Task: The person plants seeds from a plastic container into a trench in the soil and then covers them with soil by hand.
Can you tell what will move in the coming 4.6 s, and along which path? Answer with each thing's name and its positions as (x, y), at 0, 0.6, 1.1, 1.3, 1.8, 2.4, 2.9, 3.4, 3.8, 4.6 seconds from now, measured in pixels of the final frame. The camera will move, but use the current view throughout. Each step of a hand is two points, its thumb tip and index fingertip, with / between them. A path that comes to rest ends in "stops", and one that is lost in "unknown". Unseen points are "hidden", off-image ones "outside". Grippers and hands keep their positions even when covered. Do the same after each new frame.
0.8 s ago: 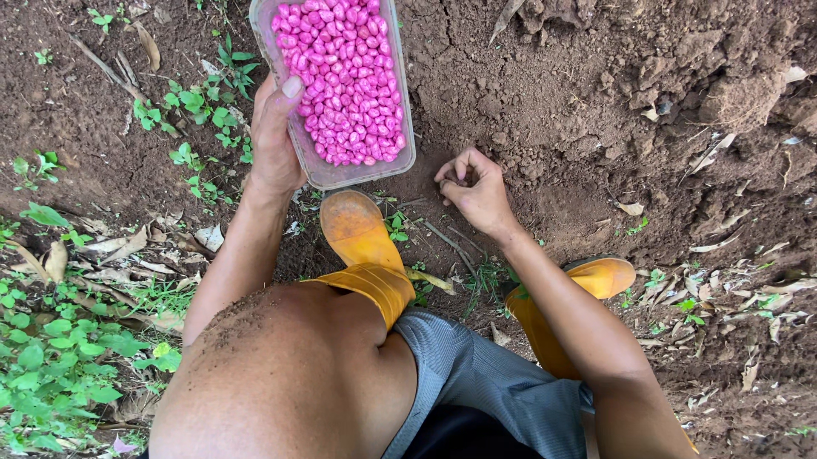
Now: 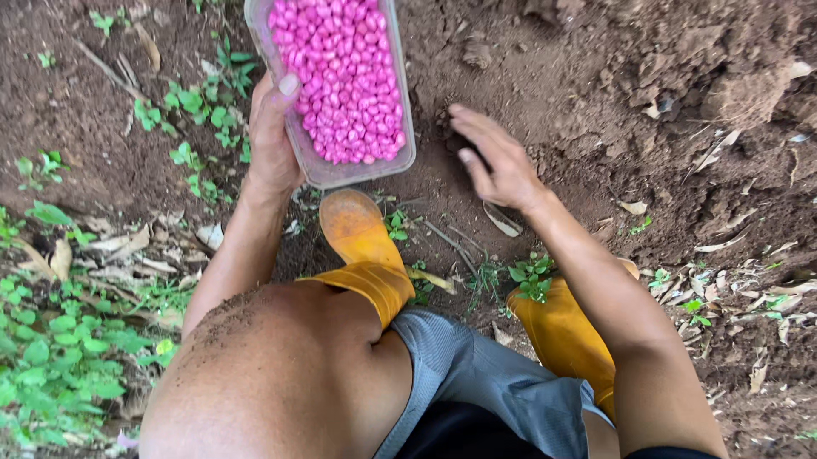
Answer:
clear plastic container of pink seeds: (336, 77) (391, 103) (397, 106) (396, 105) (397, 97) (380, 89) (320, 63) (349, 77) (355, 93) (476, 159)
left hand: (295, 82)/(318, 38) (361, 101)/(377, 69) (368, 104)/(383, 69) (366, 103)/(380, 71) (368, 95)/(381, 65) (347, 93)/(360, 61) (286, 73)/(297, 25) (315, 87)/(333, 50) (317, 94)/(340, 57) (441, 155)/(468, 121)
right hand: (463, 146)/(459, 111) (514, 101)/(522, 77) (521, 18)/outside (525, 30)/outside unknown

